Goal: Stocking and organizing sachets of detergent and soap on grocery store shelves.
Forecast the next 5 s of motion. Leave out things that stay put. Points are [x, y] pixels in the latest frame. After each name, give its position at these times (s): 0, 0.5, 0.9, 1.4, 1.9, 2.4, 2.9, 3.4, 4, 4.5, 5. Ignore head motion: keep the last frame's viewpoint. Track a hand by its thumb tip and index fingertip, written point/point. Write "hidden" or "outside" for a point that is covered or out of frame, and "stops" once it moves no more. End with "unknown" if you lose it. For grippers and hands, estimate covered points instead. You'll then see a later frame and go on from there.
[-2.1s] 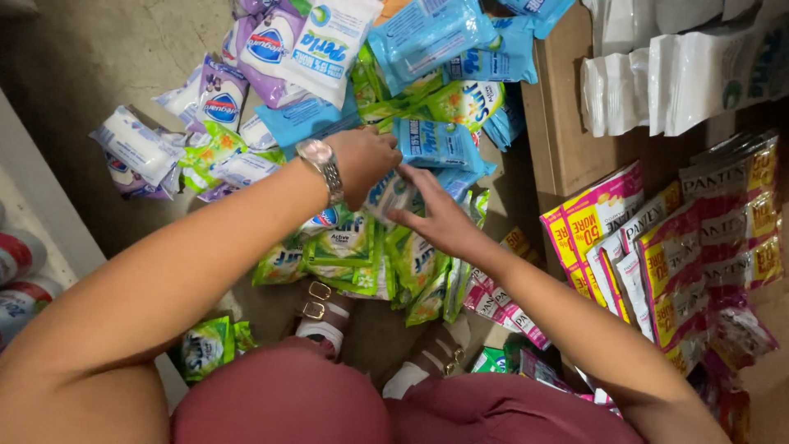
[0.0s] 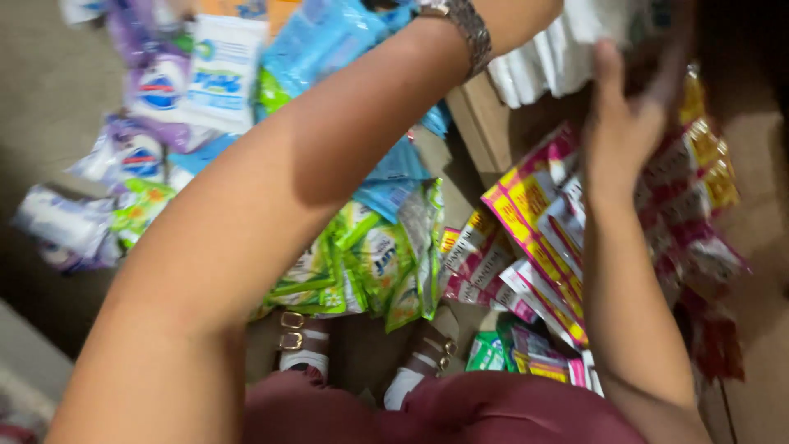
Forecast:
white Perla soap bar: [629, 22] [625, 45] [625, 45] [625, 45] [625, 45] hidden hidden hidden hidden hidden hidden
white Perla soap bar: [223, 74] [229, 99] [243, 76] [382, 171] [508, 136] [658, 30] [641, 32] [620, 71] stops
blue Perla soap bar: [203, 157] [203, 157] [203, 157] [203, 157] [203, 157] [203, 157] [203, 157] [203, 157] [224, 148] [283, 181] [270, 199]
right hand: [606, 41]/[685, 7] [382, 199]/[375, 176] [332, 260]/[322, 234] [381, 197]/[376, 182] [518, 152]/[539, 119] [662, 70]/[685, 48] [630, 76]/[686, 44] [433, 181]/[431, 164] [360, 230]/[346, 223] [358, 231]/[344, 225] [369, 243]/[357, 236]

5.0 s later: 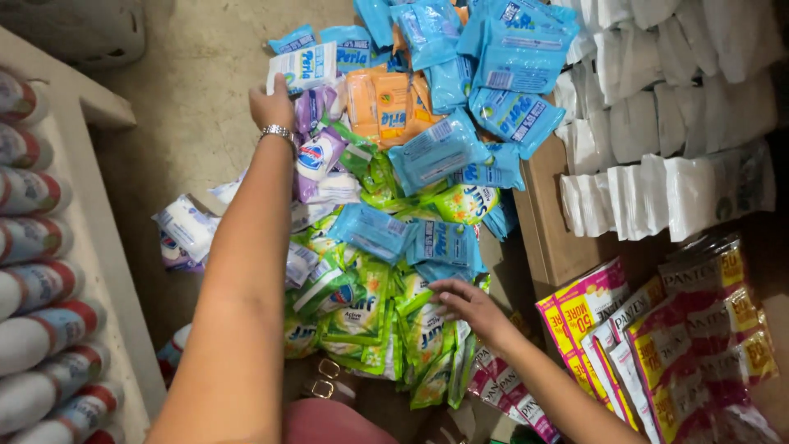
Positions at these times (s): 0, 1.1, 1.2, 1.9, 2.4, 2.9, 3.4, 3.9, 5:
white Perla soap bar: [303, 68] [478, 262] [486, 268] [642, 303] [624, 256] [629, 252] [613, 276] stops
left hand: [279, 75]/[266, 85] [454, 272]/[463, 245] [463, 276]/[472, 247] [590, 289]/[619, 274] [578, 262]/[594, 259] [570, 258]/[591, 240] [517, 259]/[541, 245] [276, 254]/[278, 239] [286, 320]/[303, 257]
right hand: [444, 296]/[433, 288] [488, 280]/[494, 263] [492, 281]/[495, 264] [655, 312]/[638, 297] [632, 251]/[617, 237] [621, 250]/[621, 238] [641, 283]/[638, 275] [451, 324]/[442, 323] [443, 329]/[434, 325]

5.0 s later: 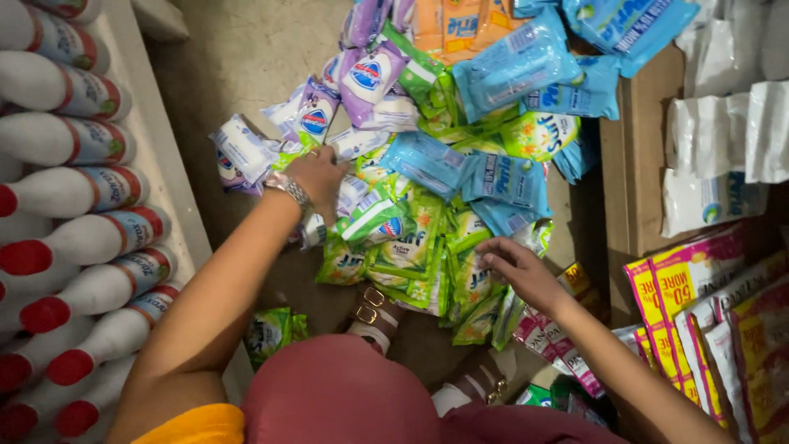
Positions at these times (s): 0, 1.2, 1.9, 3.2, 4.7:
long strip of green Surf sachets: [535, 134] [535, 134] [535, 134] [535, 134] [537, 157]
folded stack of green Surf sachets: [404, 257] [404, 257] [404, 257] [399, 182] [254, 194]
left hand: [327, 226]/[349, 166] [363, 202]/[373, 169] [435, 146]/[416, 130] [457, 228]/[464, 211] [505, 162]/[517, 146]
right hand: [489, 257]/[479, 253] [476, 244]/[469, 240] [484, 245]/[476, 238] [504, 263]/[504, 203] [495, 281]/[489, 255]

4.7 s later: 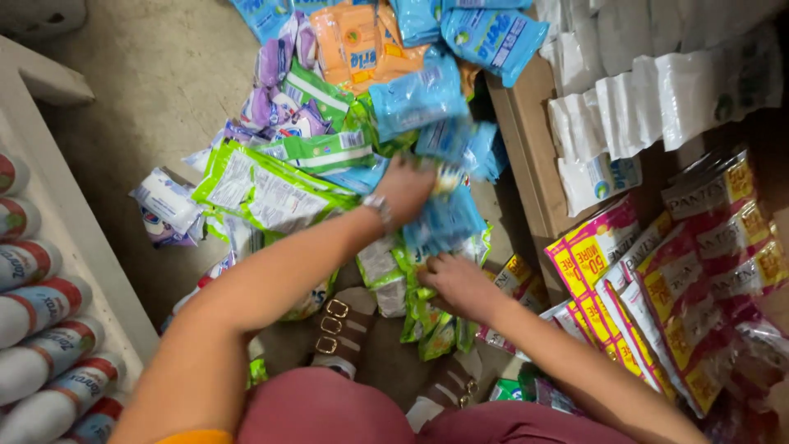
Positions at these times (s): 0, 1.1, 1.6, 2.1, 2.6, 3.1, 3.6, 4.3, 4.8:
long strip of green Surf sachets: [441, 180] [310, 272] outside outside outside outside outside hidden outside
left hand: [422, 189]/[431, 173] [343, 294]/[342, 260] outside outside outside outside outside outside outside
right hand: [433, 305]/[422, 280] [367, 210]/[335, 186] [381, 347]/[358, 329] outside/[333, 379] outside outside outside outside outside

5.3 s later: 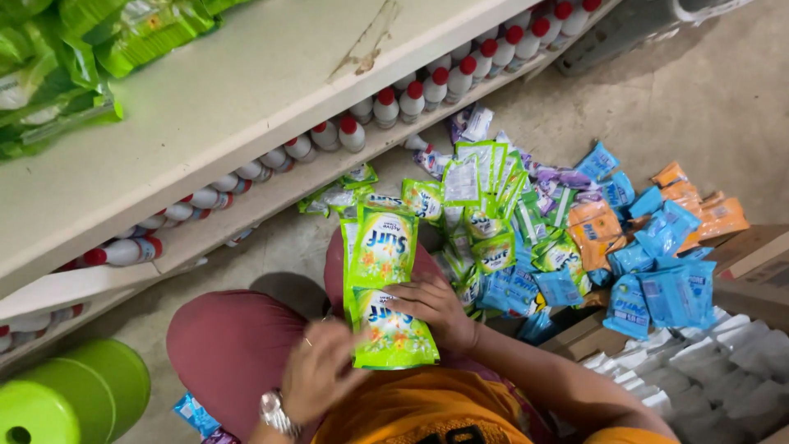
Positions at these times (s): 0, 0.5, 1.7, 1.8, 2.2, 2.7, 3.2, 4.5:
long strip of green Surf sachets: [387, 289] [382, 270] [370, 250] [368, 246] [381, 257] [382, 246] [356, 261] outside
left hand: [358, 365]/[364, 325] [367, 346]/[366, 320] [363, 309]/[346, 288] [361, 300]/[343, 282] [372, 271]/[343, 255] [370, 271]/[355, 251] [345, 270]/[323, 244] outside
right hand: [403, 325]/[389, 303] [406, 339]/[392, 313] [402, 219]/[399, 202] [406, 231]/[401, 219] [401, 261]/[417, 227] [400, 262]/[421, 200] [374, 279]/[376, 226] outside

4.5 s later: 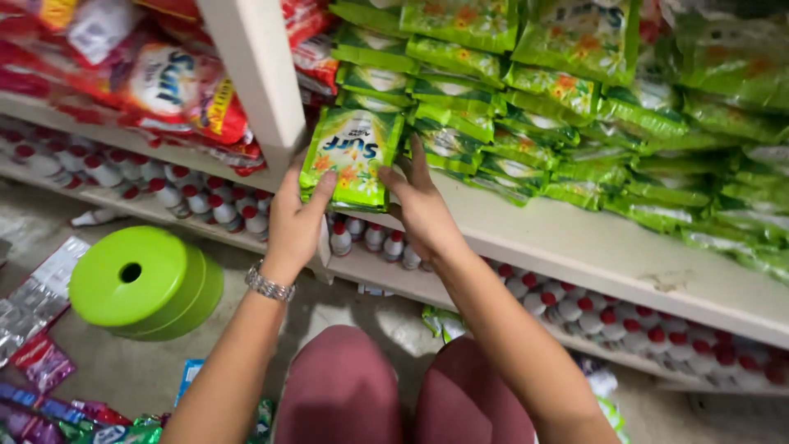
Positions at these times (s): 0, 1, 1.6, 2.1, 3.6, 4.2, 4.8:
long strip of green Surf sachets: [351, 158] [363, 135] [358, 129] [359, 126] hidden hidden hidden
short strip of green Surf sachets: [444, 323] [444, 323] [444, 323] [444, 323] [441, 364] [458, 405] [520, 403]
left hand: [331, 177]/[319, 149] [335, 158]/[343, 118] [320, 148]/[337, 124] [353, 143]/[364, 112] [473, 384]/[479, 351] [483, 375]/[487, 382] [569, 400]/[561, 401]
right hand: [383, 173]/[413, 137] [377, 174]/[368, 125] [368, 171]/[358, 131] [356, 166]/[366, 130] [478, 381]/[482, 376] [513, 429]/[514, 419] [567, 422]/[578, 412]

